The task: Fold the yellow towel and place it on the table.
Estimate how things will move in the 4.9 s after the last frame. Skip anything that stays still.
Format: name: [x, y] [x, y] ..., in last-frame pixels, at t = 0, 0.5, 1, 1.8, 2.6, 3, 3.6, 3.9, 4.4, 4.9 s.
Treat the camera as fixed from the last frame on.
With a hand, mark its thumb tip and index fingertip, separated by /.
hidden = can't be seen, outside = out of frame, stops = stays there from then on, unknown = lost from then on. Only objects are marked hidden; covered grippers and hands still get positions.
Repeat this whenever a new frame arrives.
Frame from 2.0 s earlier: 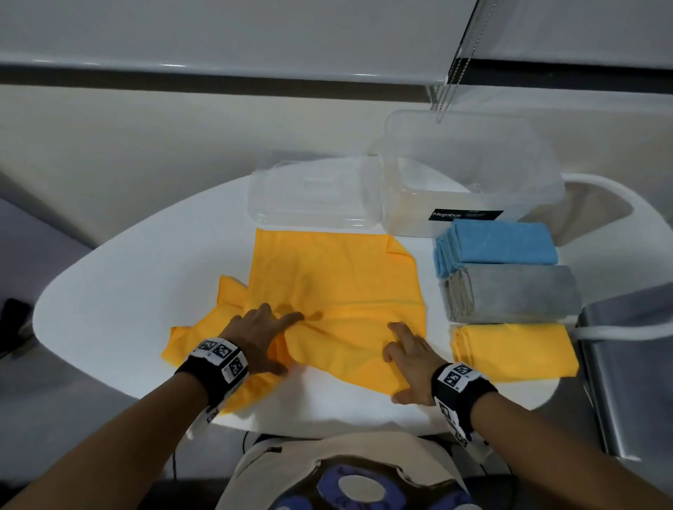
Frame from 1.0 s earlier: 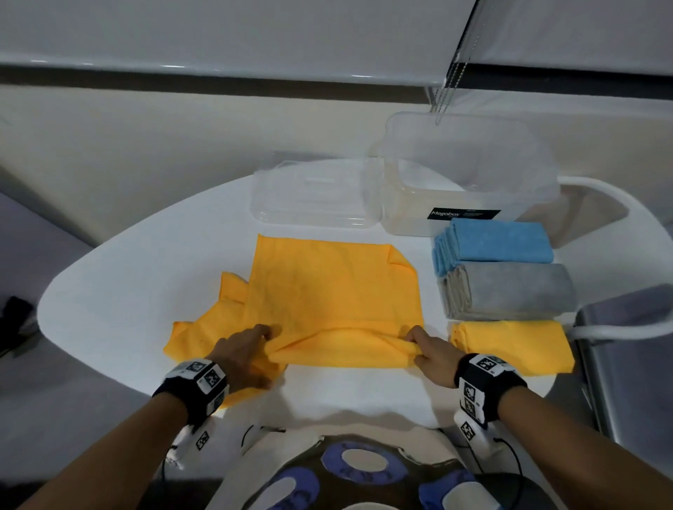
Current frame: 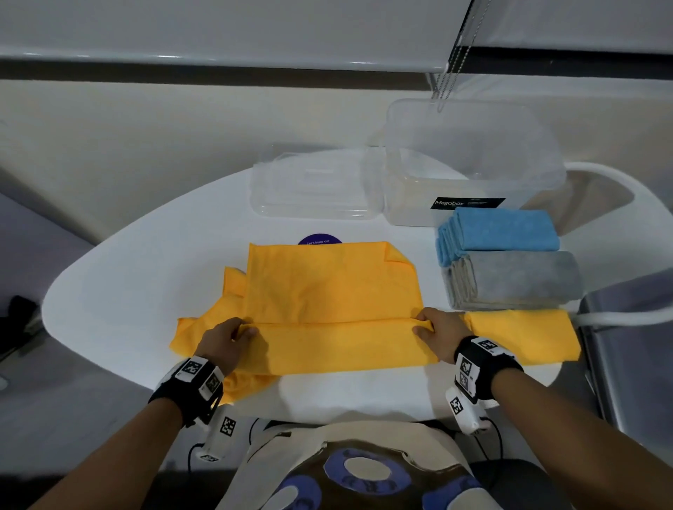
yellow towel: [334, 309] [333, 306] [330, 302] [336, 304] [335, 321] [333, 322] [368, 314] [363, 319] [361, 323] [366, 324]
left hand: [253, 324]/[248, 328] [251, 319]/[244, 322] [258, 281]/[252, 278] [262, 249]/[264, 246] [258, 311]/[262, 309] [254, 319]/[255, 312] [301, 255]/[305, 252] [311, 251]/[321, 234] [327, 304]/[330, 271] [353, 420]/[372, 389]
right hand: [415, 325]/[418, 321] [414, 325]/[418, 311] [405, 282]/[408, 268] [398, 257]/[397, 251] [407, 310]/[404, 297] [400, 335]/[387, 305] [414, 364]/[414, 326] [402, 358]/[402, 337] [401, 362]/[385, 331] [446, 379]/[407, 375]

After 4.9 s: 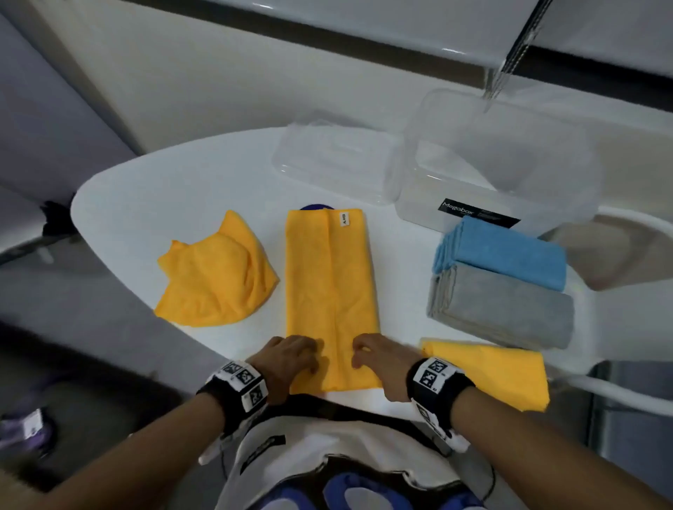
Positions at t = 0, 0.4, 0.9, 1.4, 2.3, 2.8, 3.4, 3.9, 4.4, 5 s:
yellow towel: [332, 300] [332, 296] [330, 292] [330, 284] [330, 284] [330, 284] [331, 281] [333, 296] stops
left hand: [288, 381]/[317, 361] [306, 367]/[313, 353] [286, 332]/[288, 333] [293, 303]/[293, 299] [285, 304]/[284, 303] [287, 305]/[281, 304] [291, 340]/[300, 322] [294, 298]/[293, 293] [294, 312]/[292, 287] [288, 342]/[302, 316]
right hand: [389, 378]/[354, 361] [384, 369]/[358, 361] [371, 334]/[367, 328] [369, 317]/[367, 301] [366, 320]/[372, 290] [374, 324]/[373, 311] [379, 350]/[359, 327] [377, 308]/[371, 298] [369, 321]/[370, 288] [366, 344]/[353, 319]

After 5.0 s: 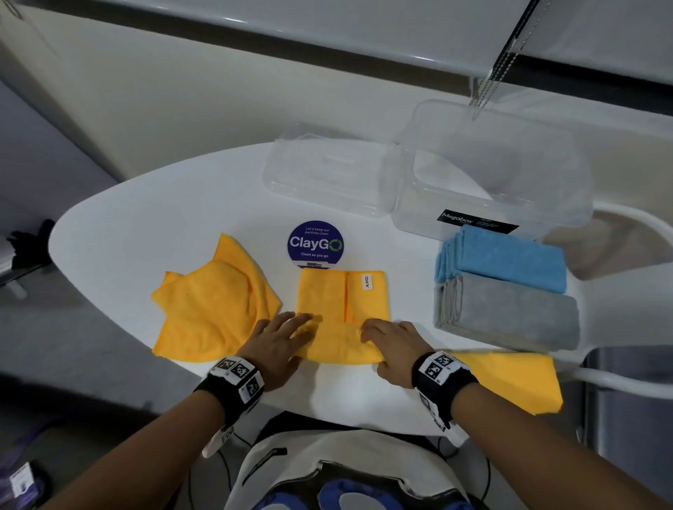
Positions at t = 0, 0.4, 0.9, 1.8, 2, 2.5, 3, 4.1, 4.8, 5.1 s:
yellow towel: [342, 318] [348, 317] [350, 311] [349, 304] [348, 305] [346, 305] [341, 317] [508, 389] [522, 372] [521, 375]
left hand: [300, 370]/[310, 340] [315, 301]/[307, 308] [328, 294]/[322, 285] [330, 289]/[332, 280] [325, 293]/[331, 282] [339, 301]/[342, 277] [325, 304]/[326, 291] [485, 376]/[446, 363] [474, 341]/[438, 356] [479, 337]/[447, 350]
right hand: [379, 363]/[363, 338] [383, 316]/[378, 311] [372, 319]/[376, 292] [380, 311]/[370, 283] [375, 308]/[360, 286] [358, 315]/[357, 288] [369, 323]/[362, 300] [530, 379]/[546, 368] [555, 362]/[557, 367] [557, 370]/[559, 369]

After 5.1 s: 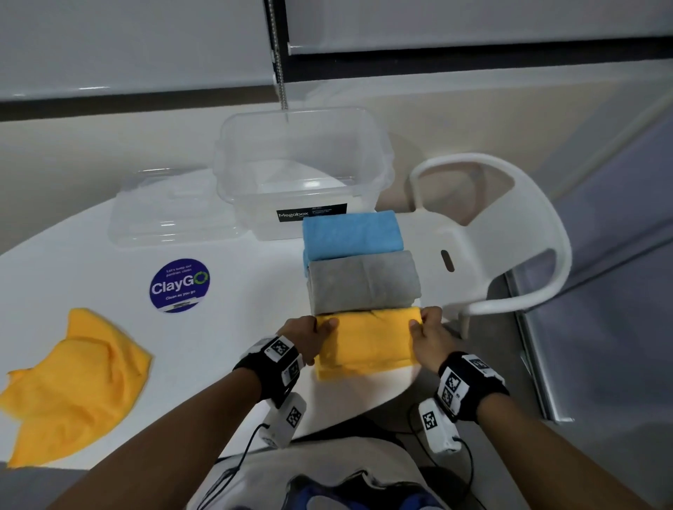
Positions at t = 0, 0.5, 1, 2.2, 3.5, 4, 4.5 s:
yellow towel: [368, 340] [321, 349] stops
yellow towel: [77, 386] [77, 386] [91, 372] [178, 325] [166, 289] [157, 304] [162, 257]
left hand: [337, 317]/[318, 340] [252, 317]/[242, 326] [112, 410]/[117, 372] [145, 289]/[144, 295] [133, 294]/[135, 269] [126, 282]/[124, 251] [15, 224]/[43, 210]
right hand: [414, 320]/[420, 318] [328, 318]/[332, 319] [160, 355]/[166, 346] [167, 313]/[180, 266] [139, 305]/[145, 283] [103, 311]/[130, 300] [199, 235]/[188, 224]

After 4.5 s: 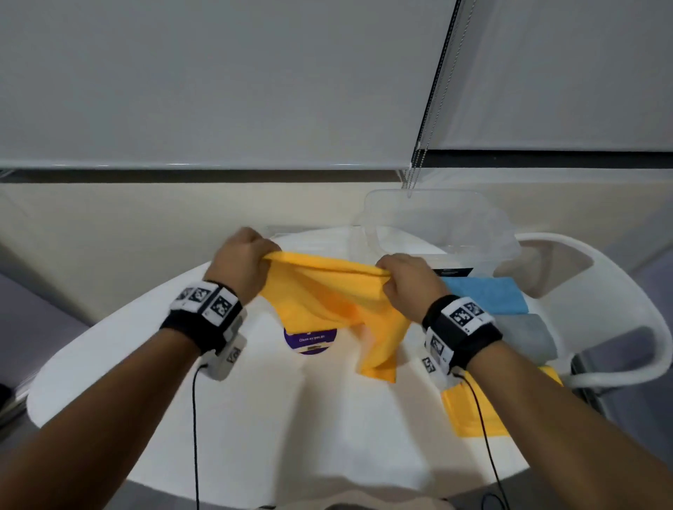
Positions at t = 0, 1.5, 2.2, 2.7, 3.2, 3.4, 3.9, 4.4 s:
yellow towel: [339, 300] [304, 391] [303, 394] [307, 392] [302, 385] [299, 382] [295, 377] [287, 375]
left hand: [262, 262]/[276, 253] [198, 391]/[203, 357] outside/[284, 476] [256, 493]/[254, 493] [228, 461]/[230, 450] [223, 451]/[226, 444] [219, 441]/[219, 438] [196, 376]/[206, 344]
right hand: [393, 284]/[378, 273] [360, 440]/[342, 413] [410, 415]/[384, 403] [400, 402]/[389, 401] [383, 372]/[382, 367] [381, 365]/[384, 360] [378, 362]/[385, 353] [335, 318]/[318, 297]

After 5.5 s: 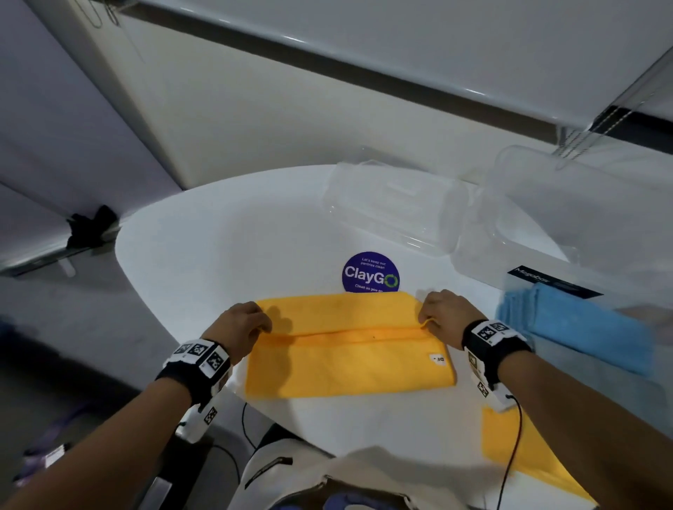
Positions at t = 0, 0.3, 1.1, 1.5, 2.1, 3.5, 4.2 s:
yellow towel: [347, 345] [346, 348] [342, 337] [341, 331] [336, 321] [338, 320] [343, 347]
left hand: [254, 332]/[265, 333] [252, 345]/[263, 347] [285, 293]/[312, 268] [341, 349]/[334, 302] [335, 406]/[331, 371] [340, 422]/[345, 374] [310, 406]/[308, 401]
right hand: [429, 323]/[421, 322] [431, 338]/[424, 336] [398, 394]/[389, 366] [416, 397]/[398, 385] [376, 403]/[395, 402] [403, 413]/[405, 393] [401, 426]/[390, 416]

